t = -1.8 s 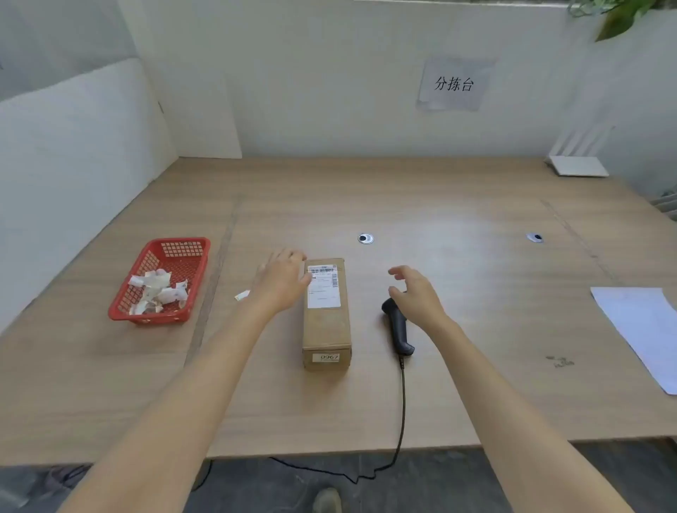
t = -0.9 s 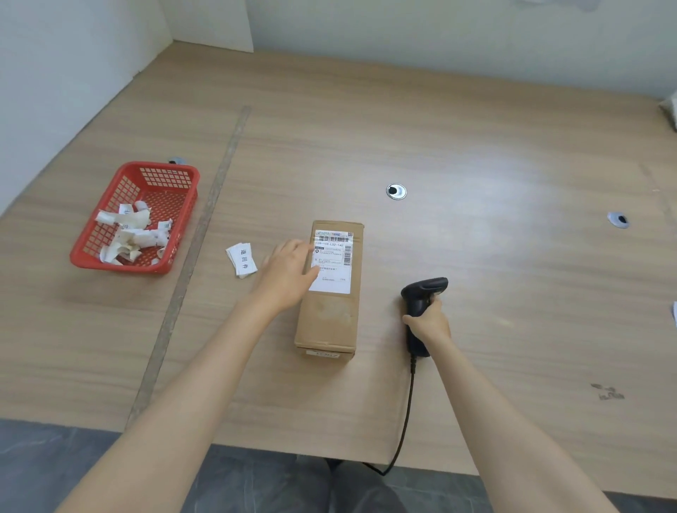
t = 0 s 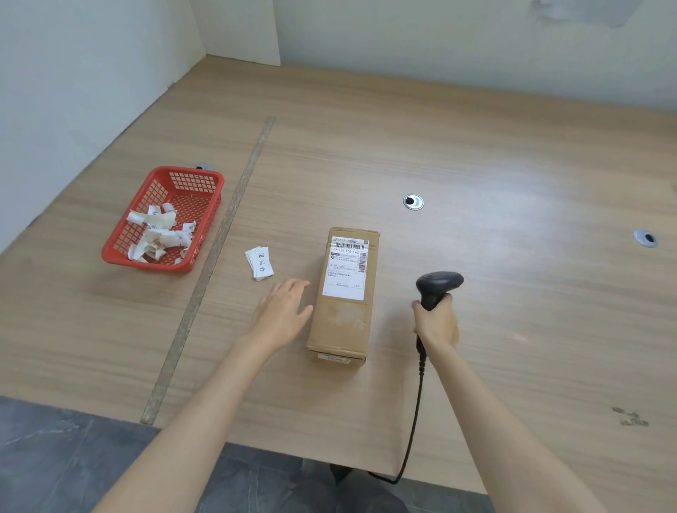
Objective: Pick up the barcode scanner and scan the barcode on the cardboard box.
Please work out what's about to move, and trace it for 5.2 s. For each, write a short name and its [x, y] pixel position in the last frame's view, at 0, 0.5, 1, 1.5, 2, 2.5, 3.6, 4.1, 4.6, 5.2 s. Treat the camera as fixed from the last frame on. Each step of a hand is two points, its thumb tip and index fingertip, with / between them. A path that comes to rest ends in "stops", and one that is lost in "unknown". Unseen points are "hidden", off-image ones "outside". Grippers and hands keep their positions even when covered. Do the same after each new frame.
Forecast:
cardboard box: [345, 296] [348, 297] [351, 296] [363, 237] [391, 81] [404, 21] outside outside outside [399, 60]
black barcode scanner: [432, 309] [403, 295] [377, 305] [398, 252] [464, 110] [517, 32] outside outside outside [492, 62]
left hand: [309, 303]/[307, 280] [357, 367]/[333, 286] [353, 362]/[341, 283] [368, 312]/[349, 224] [401, 197]/[357, 65] [413, 162]/outside [423, 132]/outside [435, 136]/outside [431, 141]/outside [399, 190]/[364, 62]
right hand: [416, 303]/[430, 302] [387, 297]/[393, 286] [365, 309]/[369, 298] [383, 257]/[389, 255] [435, 121]/[445, 124] [477, 24]/[490, 46] outside outside outside [463, 51]/[461, 68]

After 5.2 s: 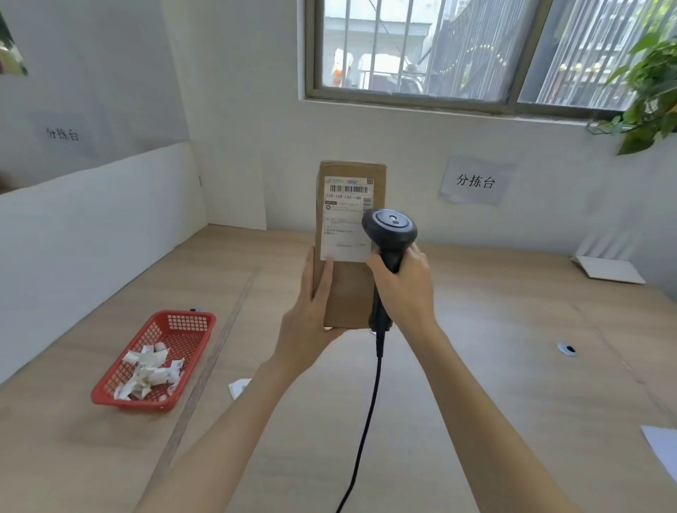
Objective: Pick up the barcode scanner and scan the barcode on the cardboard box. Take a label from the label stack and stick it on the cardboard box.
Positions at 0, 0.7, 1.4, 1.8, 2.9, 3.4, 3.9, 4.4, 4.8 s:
cardboard box: [348, 245] [331, 344] [332, 411] stops
black barcode scanner: [388, 259] [391, 361] [415, 450] [414, 449] [413, 458] stops
white label with printed characters: [240, 388] [240, 388] [240, 388] [240, 388] [240, 388] [240, 388] [243, 391] [238, 380] [267, 356]
left hand: [356, 322]/[327, 255] [343, 407]/[314, 344] [343, 471]/[319, 400] [340, 475]/[319, 401] [277, 428]/[279, 414] [229, 396]/[234, 387] [239, 400]/[242, 379] [243, 381]/[234, 379] [277, 363]/[257, 345]
right hand: [375, 253]/[376, 259] [378, 347]/[389, 357] [402, 442]/[419, 443] [397, 443]/[424, 441] [338, 371]/[343, 365] [263, 375]/[259, 372] [242, 400]/[241, 383] [243, 378]/[243, 370] [272, 351]/[270, 348]

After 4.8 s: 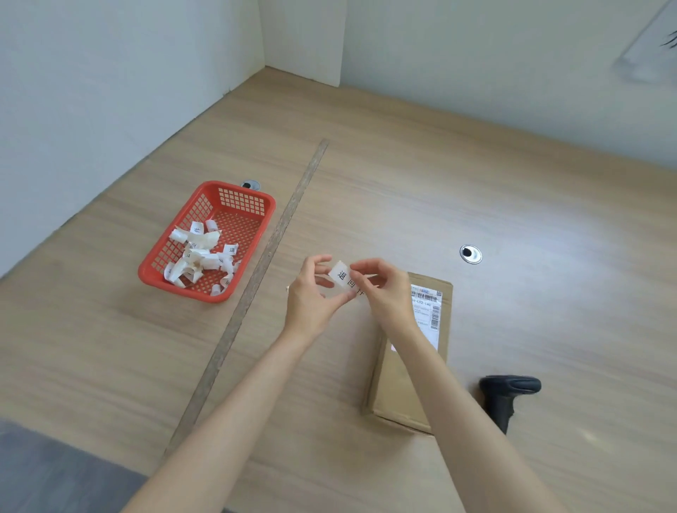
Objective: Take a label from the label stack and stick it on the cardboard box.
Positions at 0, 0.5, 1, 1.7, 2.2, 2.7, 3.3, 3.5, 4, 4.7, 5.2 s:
white label with printed characters: [347, 279] [429, 300] [453, 309] [466, 316] [481, 320] [485, 327] [493, 335] [493, 335] [492, 332] [489, 321] [493, 332]
left hand: [360, 292]/[334, 260] [402, 287]/[403, 292] [421, 296]/[420, 297] [440, 305]/[435, 305] [467, 308]/[471, 309] [469, 309]/[478, 321] [481, 314]/[494, 327] [485, 317]/[495, 328] [478, 313]/[486, 317] [479, 309]/[486, 315] [488, 320]/[490, 324]
right hand: [354, 273]/[352, 268] [459, 297]/[452, 296] [498, 317]/[480, 317] [460, 321]/[470, 315] [474, 312]/[465, 300] [480, 322]/[478, 318] [487, 324]/[479, 315] [490, 324]/[480, 316] [494, 326]/[483, 316] [492, 324]/[484, 312] [498, 330]/[484, 330]

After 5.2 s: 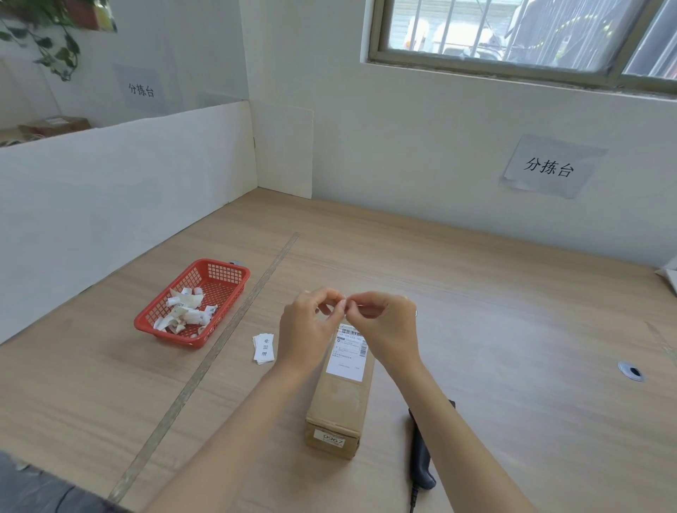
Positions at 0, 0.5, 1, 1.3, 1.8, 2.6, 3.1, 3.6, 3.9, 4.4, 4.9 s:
white label with printed characters: [346, 306] [337, 298] [254, 284] [226, 269] [230, 267] [293, 277] [348, 305] [342, 373] [340, 388] stops
label backing paper: hidden hidden [225, 294] [190, 288] [177, 301] hidden hidden hidden hidden hidden hidden
left hand: [345, 301]/[347, 304] [327, 302]/[326, 309] [213, 297]/[214, 302] [171, 293]/[171, 297] [183, 307]/[183, 308] [291, 273]/[291, 276] [329, 304]/[329, 308] [326, 368]/[326, 371] [325, 383]/[323, 385] [326, 382]/[318, 383] [324, 380]/[316, 383]
right hand: [351, 307]/[341, 305] [345, 301]/[341, 303] [273, 286]/[268, 287] [246, 266]/[239, 267] [251, 266]/[245, 266] [297, 277]/[292, 276] [365, 306]/[373, 298] [360, 375]/[358, 376] [358, 388]/[360, 384] [357, 392]/[365, 387] [359, 393]/[366, 388]

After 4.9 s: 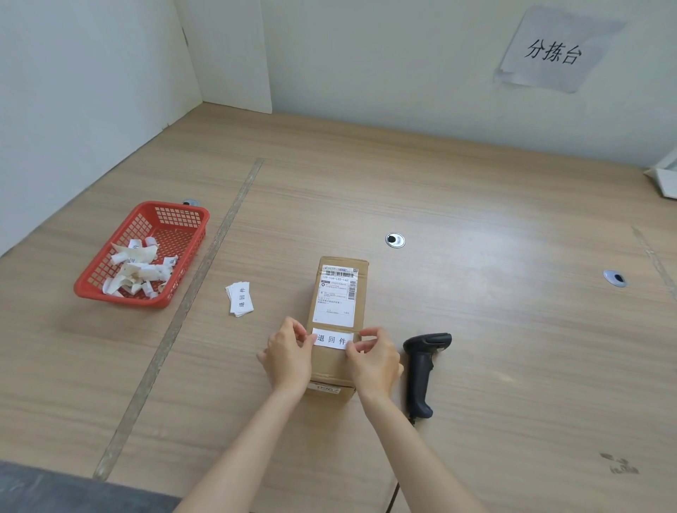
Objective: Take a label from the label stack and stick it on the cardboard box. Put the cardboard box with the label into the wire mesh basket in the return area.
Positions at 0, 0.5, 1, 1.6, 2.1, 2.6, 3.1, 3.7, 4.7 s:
cardboard box: [336, 326] [336, 326] [336, 326] [336, 326] [335, 324] [335, 321] [336, 282] [350, 209] [621, 271]
white label with printed characters: [332, 340] [333, 339] [332, 339] [333, 338] [334, 338] [333, 335] [334, 294] [352, 206] [665, 266]
left hand: [312, 331]/[303, 336] [316, 324]/[306, 335] [316, 324]/[301, 338] [324, 346]/[318, 308] [326, 391]/[332, 319] [324, 385]/[330, 314] [330, 347]/[331, 275] [345, 276]/[355, 184] [591, 345]/outside
right hand: [351, 341]/[359, 334] [347, 328]/[362, 335] [349, 330]/[361, 335] [331, 355]/[344, 316] [340, 389]/[335, 320] [338, 383]/[332, 317] [342, 347]/[333, 279] [366, 275]/[351, 190] [621, 364]/[676, 245]

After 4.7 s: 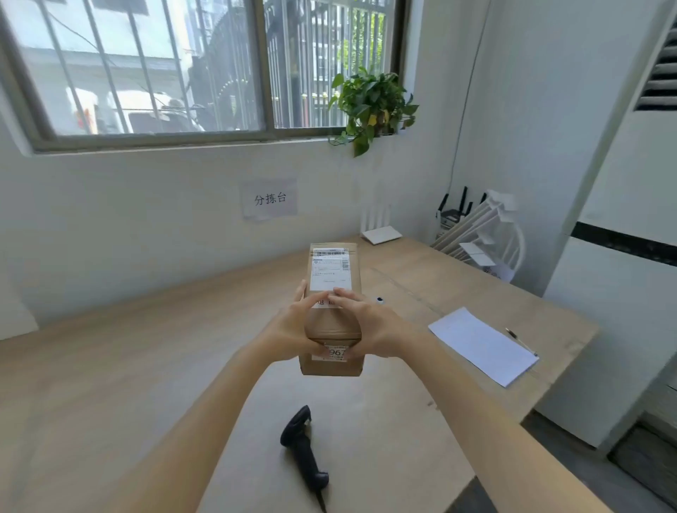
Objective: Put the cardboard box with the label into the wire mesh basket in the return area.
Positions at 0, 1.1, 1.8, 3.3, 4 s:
cardboard box: [332, 309] outside outside outside outside
white label with printed characters: [329, 303] outside outside outside outside
left hand: [328, 353]/[333, 288] outside outside outside outside
right hand: [346, 352]/[329, 291] outside outside outside outside

